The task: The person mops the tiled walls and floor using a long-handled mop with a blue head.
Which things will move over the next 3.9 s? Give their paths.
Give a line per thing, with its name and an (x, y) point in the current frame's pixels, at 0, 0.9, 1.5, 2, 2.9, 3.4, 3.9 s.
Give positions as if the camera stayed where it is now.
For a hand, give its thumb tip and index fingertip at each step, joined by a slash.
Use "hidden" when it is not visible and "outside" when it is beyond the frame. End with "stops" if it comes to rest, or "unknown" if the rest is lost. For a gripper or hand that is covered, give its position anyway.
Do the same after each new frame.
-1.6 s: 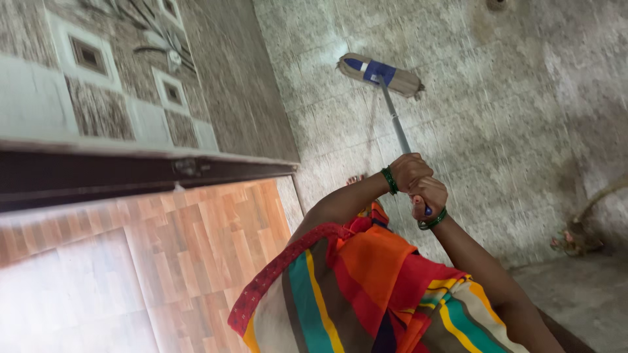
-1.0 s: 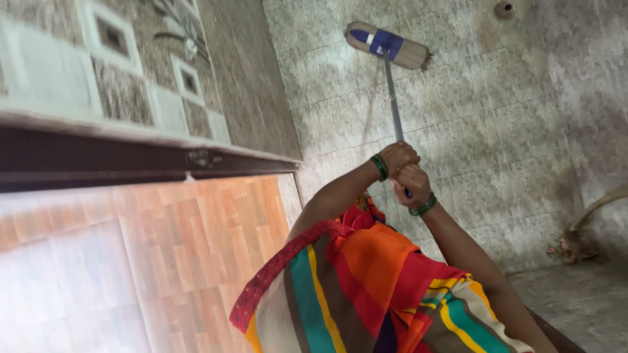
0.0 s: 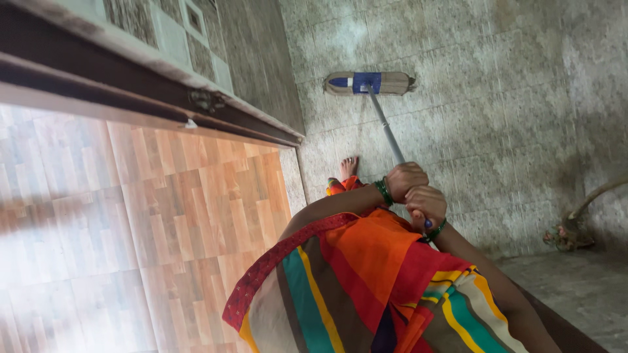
long-handled mop with blue head: (381, 114) (366, 102) (336, 147) (348, 94) (353, 118) (370, 154) (409, 93)
left hand: (423, 195)/(420, 187) (400, 181)/(405, 174) (414, 209)/(411, 204) (400, 161)/(397, 158) (393, 172)/(385, 171) (397, 217)/(394, 212) (410, 171)/(409, 169)
right hand: (416, 208)/(410, 208) (387, 198)/(388, 200) (402, 234)/(400, 232) (385, 180)/(385, 183) (356, 197)/(359, 198) (371, 237)/(372, 242) (380, 186)/(382, 188)

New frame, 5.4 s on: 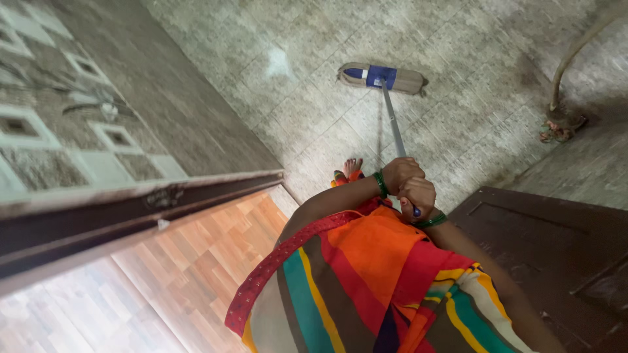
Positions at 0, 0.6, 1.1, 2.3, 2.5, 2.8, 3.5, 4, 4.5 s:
long-handled mop with blue head: (390, 108) (395, 28) (395, 95) (429, 1) outside (429, 27) (433, 105) (483, 53) (491, 52)
left hand: (421, 187)/(420, 181) (417, 101)/(417, 97) (412, 164)/(407, 160) (436, 86)/(432, 82) (439, 73)/(435, 71) (427, 105)/(425, 100) (421, 184)/(424, 177) (457, 136)/(456, 131) (459, 132)/(459, 128)
right hand: (405, 193)/(401, 198) (395, 112)/(399, 116) (381, 177)/(389, 184) (417, 80)/(417, 87) (417, 71)/(418, 78) (404, 101)/(405, 108) (410, 181)/(405, 187) (448, 121)/(445, 128) (447, 125)/(447, 133)

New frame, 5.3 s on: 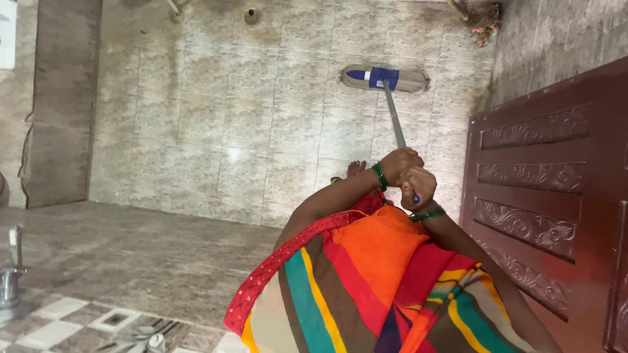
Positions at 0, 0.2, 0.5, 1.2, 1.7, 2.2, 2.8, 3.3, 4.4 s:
long-handled mop with blue head: (392, 110) (396, 89) (403, 47) (409, 82) (414, 135) (450, 89) (469, 109) (459, 168) (526, 116)
left hand: (416, 180)/(418, 171) (417, 158)/(416, 151) (421, 121)/(420, 116) (426, 152)/(424, 147) (421, 219)/(426, 209) (438, 172)/(448, 165) (453, 179)/(457, 175) (443, 250)/(454, 242) (496, 197)/(496, 189)
right hand: (404, 177)/(403, 183) (405, 151)/(403, 157) (402, 116)/(404, 122) (407, 155)/(409, 162) (413, 220)/(412, 224) (425, 169)/(429, 179) (445, 183)/(444, 189) (451, 260)/(448, 265) (510, 197)/(505, 203)

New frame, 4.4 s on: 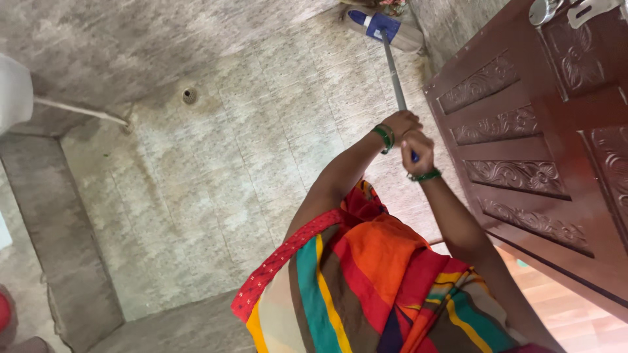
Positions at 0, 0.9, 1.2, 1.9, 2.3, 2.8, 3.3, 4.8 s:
long-handled mop with blue head: (391, 65) (358, 138) (356, 105) (346, 93) (344, 136) (340, 116) (315, 63) (305, 68)
left hand: (419, 144)/(418, 136) (400, 217)/(400, 209) (396, 186)/(400, 176) (386, 163)/(390, 156) (410, 199)/(408, 192) (399, 178)/(398, 170) (364, 103)/(365, 99) (366, 120)/(364, 115)
right hand: (407, 139)/(407, 146) (389, 210)/(390, 216) (380, 184)/(382, 188) (364, 167)/(364, 171) (392, 215)/(396, 220) (379, 187)/(384, 190) (344, 109)/(347, 111) (343, 130)/(348, 131)

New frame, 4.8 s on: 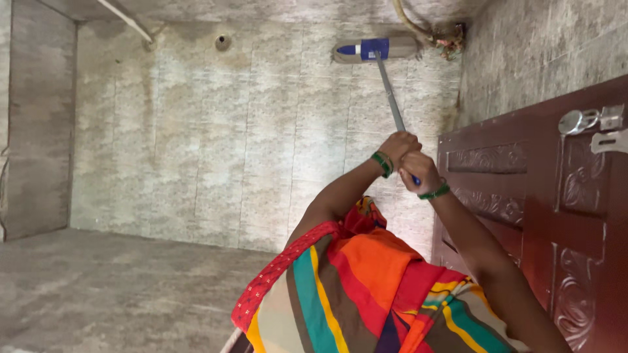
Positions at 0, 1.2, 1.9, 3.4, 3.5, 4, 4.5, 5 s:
long-handled mop with blue head: (387, 84) (391, 152) (380, 83) (369, 150) (366, 140) (364, 124) (348, 181) (340, 162)
left hand: (416, 159)/(417, 153) (415, 225)/(416, 217) (396, 152)/(395, 150) (417, 201)/(409, 191) (413, 188)/(405, 184) (409, 187)/(400, 185) (415, 236)/(416, 224) (405, 224)/(405, 216)
right hand: (401, 169)/(406, 171) (394, 243)/(401, 248) (370, 166)/(373, 167) (407, 217)/(404, 216) (397, 206)/(397, 207) (379, 210)/(382, 211) (411, 256)/(405, 253) (394, 225)/(390, 225)

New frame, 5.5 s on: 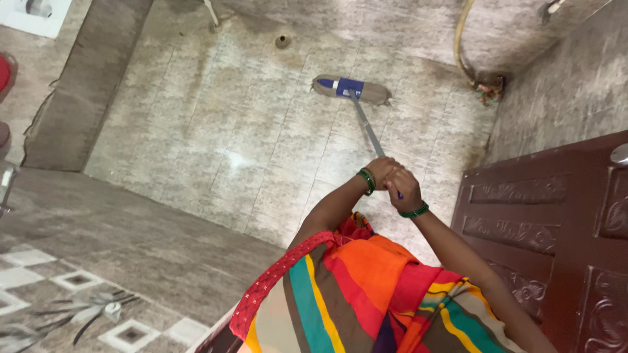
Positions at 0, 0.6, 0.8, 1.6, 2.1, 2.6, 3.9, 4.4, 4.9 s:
long-handled mop with blue head: (364, 121) (370, 184) (367, 203) (332, 113) (319, 106) (339, 161) (293, 94) (304, 143) (302, 143)
left hand: (398, 185)/(402, 175) (430, 252)/(429, 243) (426, 265)/(426, 257) (389, 171)/(385, 163) (368, 164)/(369, 161) (409, 212)/(405, 204) (346, 141)/(344, 144) (380, 193)/(377, 185) (370, 193)/(366, 191)
right hand: (387, 180)/(388, 184) (431, 274)/(428, 253) (429, 283)/(421, 268) (372, 174)/(372, 176) (357, 185)/(360, 183) (398, 230)/(395, 228) (335, 166)/(345, 169) (363, 217)/(364, 217) (349, 219)/(353, 219)

